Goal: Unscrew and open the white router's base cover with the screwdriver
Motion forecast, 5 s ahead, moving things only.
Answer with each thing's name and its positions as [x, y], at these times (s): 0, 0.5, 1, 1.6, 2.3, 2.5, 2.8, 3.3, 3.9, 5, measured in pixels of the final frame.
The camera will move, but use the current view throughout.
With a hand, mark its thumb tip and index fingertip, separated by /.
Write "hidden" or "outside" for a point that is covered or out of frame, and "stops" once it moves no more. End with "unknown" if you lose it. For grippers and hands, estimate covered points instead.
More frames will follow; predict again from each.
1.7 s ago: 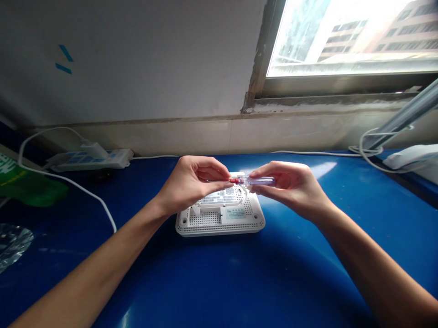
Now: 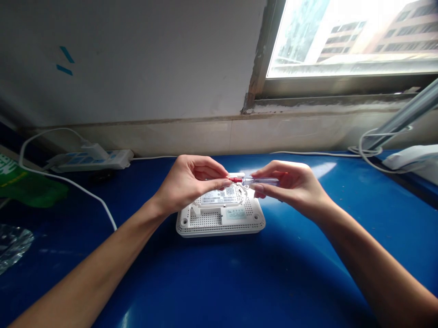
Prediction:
clear-handled screwdriver with red collar: [250, 180] [249, 181] [249, 181] [248, 183] [248, 187] [249, 186] [248, 185] [247, 183] [244, 189] [279, 163]
left hand: [238, 186]/[231, 177] [240, 188]/[232, 179] [241, 189]/[233, 179] [241, 190]/[235, 180] [239, 188]/[239, 202] [235, 190]/[238, 199] [233, 192]/[242, 195] [237, 193]/[240, 190] [230, 196]/[231, 209] [231, 217]/[235, 176]
right hand: [255, 190]/[255, 180] [254, 191]/[254, 181] [254, 191]/[254, 180] [252, 192]/[252, 183] [247, 195]/[249, 187] [250, 192]/[251, 184] [250, 193]/[249, 184] [252, 192]/[249, 181] [247, 197]/[243, 188] [278, 156]/[272, 155]

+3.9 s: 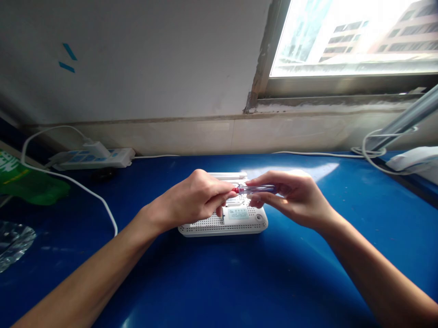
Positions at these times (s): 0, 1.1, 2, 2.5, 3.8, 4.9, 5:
clear-handled screwdriver with red collar: [248, 190] [283, 163] [295, 173] [274, 170] [270, 169] [254, 168] [251, 170]
small black screw: hidden hidden [296, 204] [256, 203] [244, 202] hidden hidden
left hand: [233, 196]/[234, 209] [234, 218]/[237, 176] [250, 226]/[255, 184] [256, 214]/[257, 194] [257, 215]/[250, 186] [233, 229]/[232, 186] [232, 231]/[231, 188]
right hand: [250, 197]/[247, 188] [282, 156]/[276, 155] [285, 165]/[283, 164] [273, 159]/[268, 159] [261, 173]/[285, 139] [244, 175]/[247, 149] [249, 170]/[246, 147]

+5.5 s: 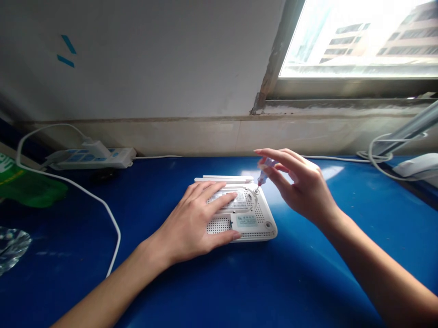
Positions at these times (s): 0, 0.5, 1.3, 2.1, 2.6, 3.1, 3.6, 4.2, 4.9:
right hand: [263, 169]/[255, 154] [265, 169]/[258, 155] [258, 171]/[258, 160] [264, 173]/[262, 163] [261, 173]/[260, 162] [266, 169]/[260, 158] [268, 170]/[257, 155] [266, 175]/[259, 156] [259, 176]/[261, 160]

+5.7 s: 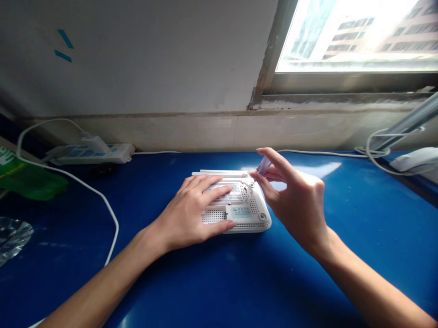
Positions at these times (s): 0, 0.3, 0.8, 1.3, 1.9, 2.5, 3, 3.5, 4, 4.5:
clear-handled screwdriver with red collar: [261, 170] [259, 172] [259, 170] [276, 161] [238, 199] [236, 210] [255, 181] [309, 164] [300, 175] [306, 163]
small black screw: hidden hidden hidden hidden hidden hidden hidden [297, 203] [297, 203] [286, 197]
left hand: [233, 223]/[232, 188] [232, 223]/[232, 189] [233, 223]/[233, 188] [232, 225]/[231, 188] [227, 199]/[227, 208] [222, 210]/[227, 218] [224, 206]/[218, 170] [224, 211]/[227, 191] stops
right hand: [257, 172]/[258, 150] [262, 169]/[255, 148] [255, 167]/[253, 156] [264, 169]/[285, 137] [243, 201]/[236, 193] [236, 216]/[233, 215] [255, 189]/[256, 179] [301, 160]/[301, 159] [293, 174]/[291, 173] [304, 152]/[301, 152]

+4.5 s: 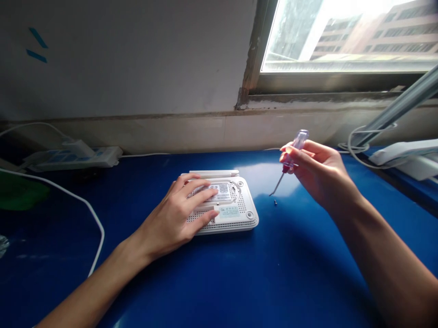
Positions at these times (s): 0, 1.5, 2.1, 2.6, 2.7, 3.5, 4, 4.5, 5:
clear-handled screwdriver with red collar: [289, 161] [250, 183] [250, 190] [253, 192] [254, 192] [251, 193] [253, 194] stops
left hand: [214, 211]/[217, 192] [222, 216]/[215, 182] [216, 223]/[216, 185] [214, 219]/[216, 186] stops
right hand: [286, 150]/[284, 151] [256, 184]/[247, 163] [253, 187]/[245, 173] [250, 188]/[246, 175] [252, 188]/[246, 172] [247, 193]/[240, 180] [247, 197]/[241, 185] [246, 193]/[242, 179] [246, 193]/[243, 183]

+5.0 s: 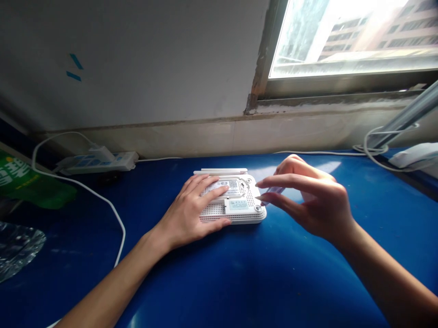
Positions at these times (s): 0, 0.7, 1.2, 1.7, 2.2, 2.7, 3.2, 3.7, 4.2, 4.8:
right hand: [260, 195]/[257, 185] [269, 186]/[256, 170] [265, 190]/[249, 173] [272, 186]/[255, 167] [271, 184]/[254, 167] [269, 189]/[256, 174] [265, 189]/[259, 177] [261, 197]/[256, 186] [262, 199]/[255, 182] [267, 196]/[255, 178]

